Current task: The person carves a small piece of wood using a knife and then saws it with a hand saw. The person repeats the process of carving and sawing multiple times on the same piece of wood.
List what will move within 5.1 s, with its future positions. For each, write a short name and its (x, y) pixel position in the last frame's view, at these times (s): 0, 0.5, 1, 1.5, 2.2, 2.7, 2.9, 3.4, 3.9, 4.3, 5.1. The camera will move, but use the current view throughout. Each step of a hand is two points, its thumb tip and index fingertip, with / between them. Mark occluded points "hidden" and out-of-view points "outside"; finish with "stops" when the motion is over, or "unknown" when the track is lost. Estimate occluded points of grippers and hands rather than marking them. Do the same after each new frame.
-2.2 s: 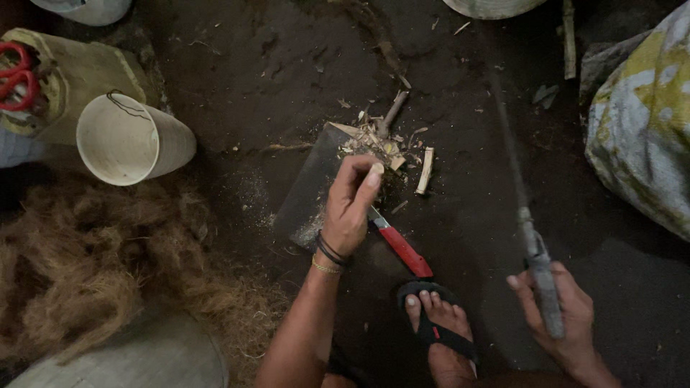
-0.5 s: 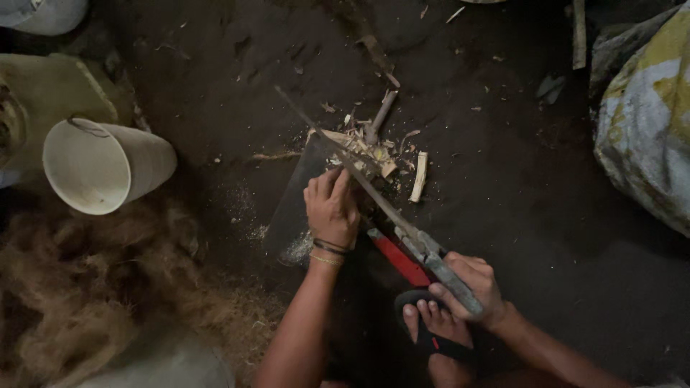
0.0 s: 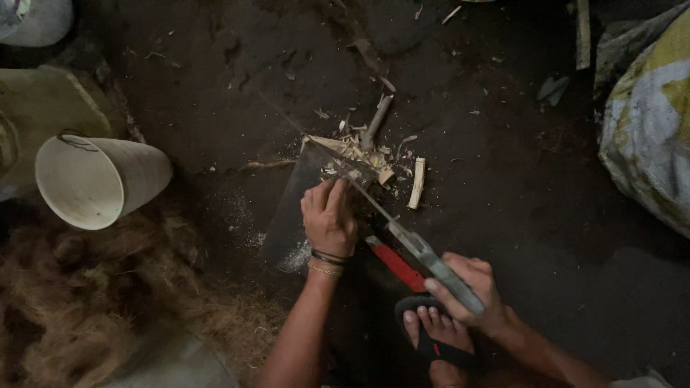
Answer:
hand saw with gray handle: (382, 211) (357, 190) (406, 243) (348, 187) (349, 190) (406, 244) (392, 231) (388, 229) (366, 201) (359, 199) (390, 226)
left hand: (340, 198)/(343, 178) (345, 199)/(342, 179) (341, 199)/(342, 177) (348, 199)/(338, 181) (345, 195)/(339, 192) (343, 192)/(339, 189) (344, 193)/(335, 183) (345, 191)/(343, 192) (345, 198)/(343, 191) (348, 196)/(342, 195) (344, 189)/(338, 198)
right hand: (426, 280)/(436, 280) (407, 262)/(420, 264) (454, 314)/(455, 312) (395, 253)/(409, 255) (399, 254)/(413, 258) (453, 306)/(457, 312) (445, 300)/(453, 304) (441, 299)/(448, 301) (415, 267)/(425, 268) (412, 265)/(422, 268) (445, 295)/(444, 299)

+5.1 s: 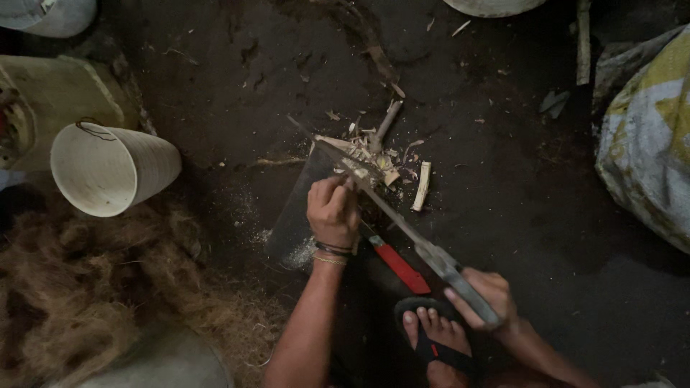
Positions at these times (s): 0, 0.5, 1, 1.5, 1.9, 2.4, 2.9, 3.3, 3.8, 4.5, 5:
hand saw with gray handle: (396, 221) (418, 245) (370, 191) (384, 207) (429, 258) (431, 230) (375, 197) (368, 190) (411, 235) (489, 282) (389, 207)
left hand: (353, 182)/(347, 191) (350, 185)/(345, 175) (353, 188)/(350, 176) (352, 188)/(351, 182) (353, 185)/(353, 180) (352, 186)/(350, 178) (350, 185)/(348, 185) (350, 183)/(348, 188) (353, 184)/(351, 183) (353, 185)/(347, 177) (349, 183)/(346, 183)
right hand: (448, 290)/(448, 294) (468, 313)/(468, 315) (417, 254)/(427, 259) (437, 278)/(443, 281) (475, 335)/(468, 330) (480, 300)/(483, 293) (422, 264)/(433, 270) (414, 252)/(425, 258) (454, 303)/(460, 302) (537, 346)/(539, 346) (437, 269)/(444, 270)

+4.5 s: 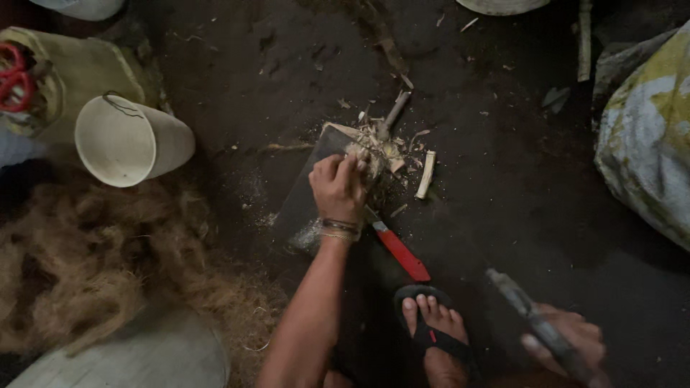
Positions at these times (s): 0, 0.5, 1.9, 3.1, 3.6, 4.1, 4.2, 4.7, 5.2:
hand saw with gray handle: (485, 267) (391, 190) (430, 239) (374, 172) (380, 175) (443, 247) (454, 257) (389, 177) (371, 167)
right hand: (530, 329)/(532, 329) (436, 250)/(442, 252) (472, 309)/(472, 312) (421, 231)/(432, 232) (427, 233)/(442, 241) (492, 318)/(498, 321) (503, 326)/(510, 325) (435, 249)/(443, 250) (415, 229)/(426, 235)

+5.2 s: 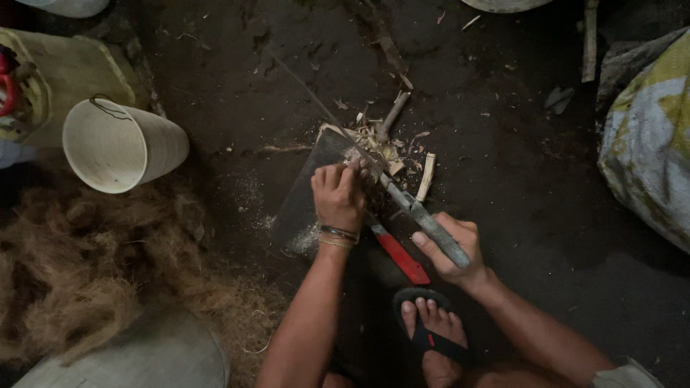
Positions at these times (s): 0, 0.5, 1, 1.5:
hand saw with gray handle: (373, 168) (372, 167) (400, 205) (447, 255)
right hand: (418, 234)/(429, 240) (417, 234)/(425, 238) (435, 270)/(439, 267) (499, 326)/(504, 329)

